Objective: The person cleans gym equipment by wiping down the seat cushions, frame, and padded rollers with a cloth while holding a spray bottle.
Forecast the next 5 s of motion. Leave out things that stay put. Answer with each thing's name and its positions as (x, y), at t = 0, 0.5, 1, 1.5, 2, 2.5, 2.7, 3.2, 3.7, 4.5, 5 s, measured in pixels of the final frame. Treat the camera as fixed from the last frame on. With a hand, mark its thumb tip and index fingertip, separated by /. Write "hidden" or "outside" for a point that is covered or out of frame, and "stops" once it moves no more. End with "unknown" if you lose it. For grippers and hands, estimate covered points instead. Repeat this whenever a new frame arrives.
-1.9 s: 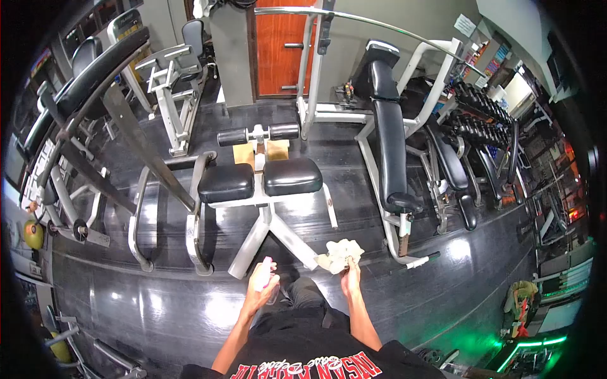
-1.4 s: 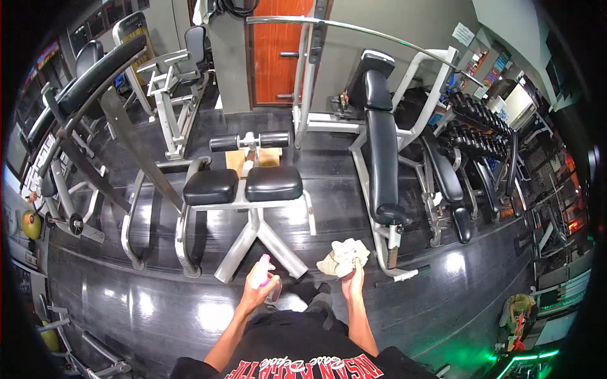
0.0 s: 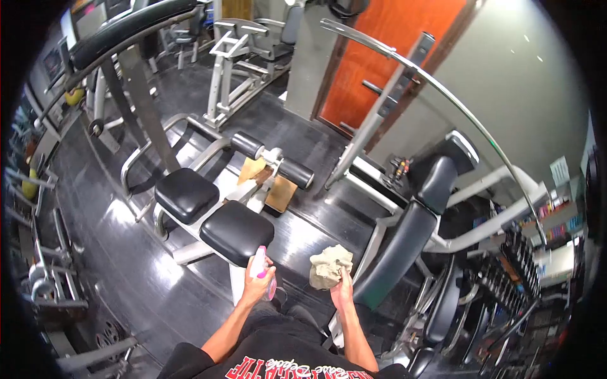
spray bottle with pink and white nozzle: (263, 270) (257, 236) (259, 213) (258, 207) (251, 205) (243, 196) stops
beige cleaning cloth: (330, 266) (330, 218) (324, 166) (311, 166) (265, 168) (249, 183) (236, 191) (232, 195) (239, 193) (235, 186) (224, 200)
left hand: (274, 268)/(267, 258) (270, 228)/(254, 225) (259, 203)/(254, 204) (255, 200)/(251, 200) (253, 197)/(246, 196) (247, 192)/(241, 188) (253, 193)/(247, 189) (255, 190)/(249, 188) (253, 193)/(247, 191) (250, 190)/(245, 190) (248, 190)/(244, 190)
right hand: (343, 268)/(336, 262) (341, 215)/(334, 212) (332, 160)/(326, 162) (316, 158)/(311, 161) (268, 169)/(266, 172) (255, 190)/(247, 184) (241, 200)/(231, 194) (243, 203)/(232, 199) (248, 198)/(237, 195) (239, 189)/(235, 186) (225, 203)/(225, 206)

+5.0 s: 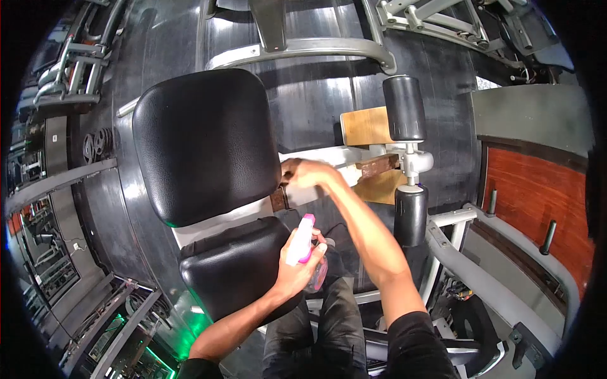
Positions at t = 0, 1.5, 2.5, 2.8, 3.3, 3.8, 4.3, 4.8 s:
spray bottle with pink and white nozzle: (306, 247) (306, 254) (323, 268) (320, 266) (319, 265) (327, 272) (331, 273) (312, 258)
beige cleaning cloth: (287, 173) (318, 183) (305, 212) (333, 197) (350, 192) (357, 184) (354, 174) (357, 169)
left hand: (323, 247)/(319, 234) (319, 254)/(315, 239) (337, 273)/(336, 261) (332, 267)/(330, 257) (335, 267)/(332, 256) (339, 277)/(341, 266) (344, 278)/(345, 267) (326, 256)/(323, 242)
right hand: (283, 184)/(280, 181) (309, 207)/(304, 194) (320, 207)/(310, 206) (332, 193)/(327, 187) (347, 190)/(343, 184) (340, 204)/(341, 195) (351, 193)/(350, 175) (351, 184)/(349, 166)

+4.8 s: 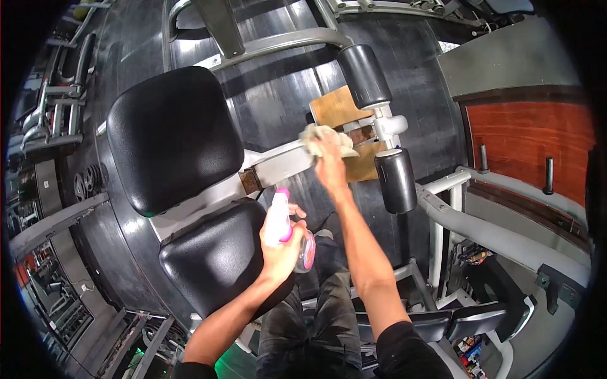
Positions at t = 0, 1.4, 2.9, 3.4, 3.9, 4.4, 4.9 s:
spray bottle with pink and white nozzle: (287, 227) (383, 214) (362, 205) (362, 206) (361, 206) (360, 198) (359, 198)
beige cleaning cloth: (326, 141) (392, 262) (403, 158) (430, 221) (415, 186) (421, 181) (433, 191)
left hand: (303, 223)/(295, 208) (392, 222)/(384, 216) (371, 211)/(370, 206) (372, 213)/(369, 207) (371, 212)/(370, 206) (369, 203)/(369, 197) (368, 203)/(369, 197)
right hand: (323, 157)/(317, 140) (393, 269)/(397, 260) (404, 176)/(401, 161) (432, 225)/(440, 217) (411, 207)/(409, 194) (421, 192)/(425, 184) (425, 203)/(435, 196)

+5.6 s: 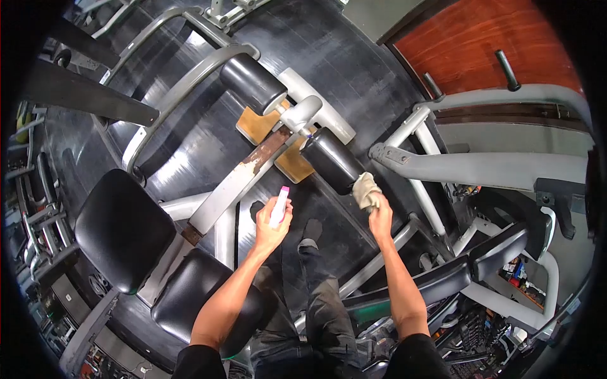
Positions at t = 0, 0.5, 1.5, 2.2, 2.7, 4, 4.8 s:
beige cleaning cloth: (366, 190) (334, 149) (356, 139) (371, 156) (327, 131) (352, 182) (347, 204)
right hand: (372, 206)/(368, 196) (348, 146)/(352, 138) (357, 158)/(360, 139) (373, 172)/(377, 154) (335, 153)/(330, 131) (356, 194)/(364, 180) (363, 215)/(353, 205)

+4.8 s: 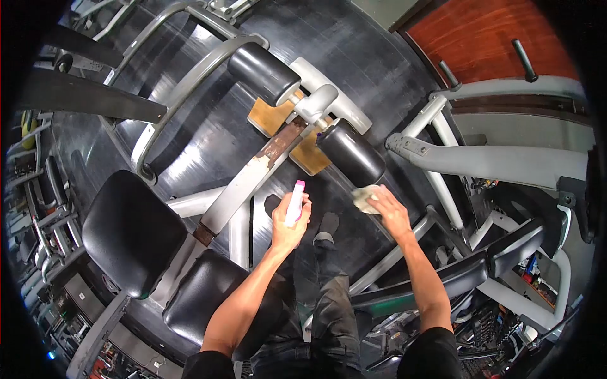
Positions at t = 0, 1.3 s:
beige cleaning cloth: (367, 199) (358, 124)
right hand: (384, 210)/(373, 199) (360, 143)/(355, 121)

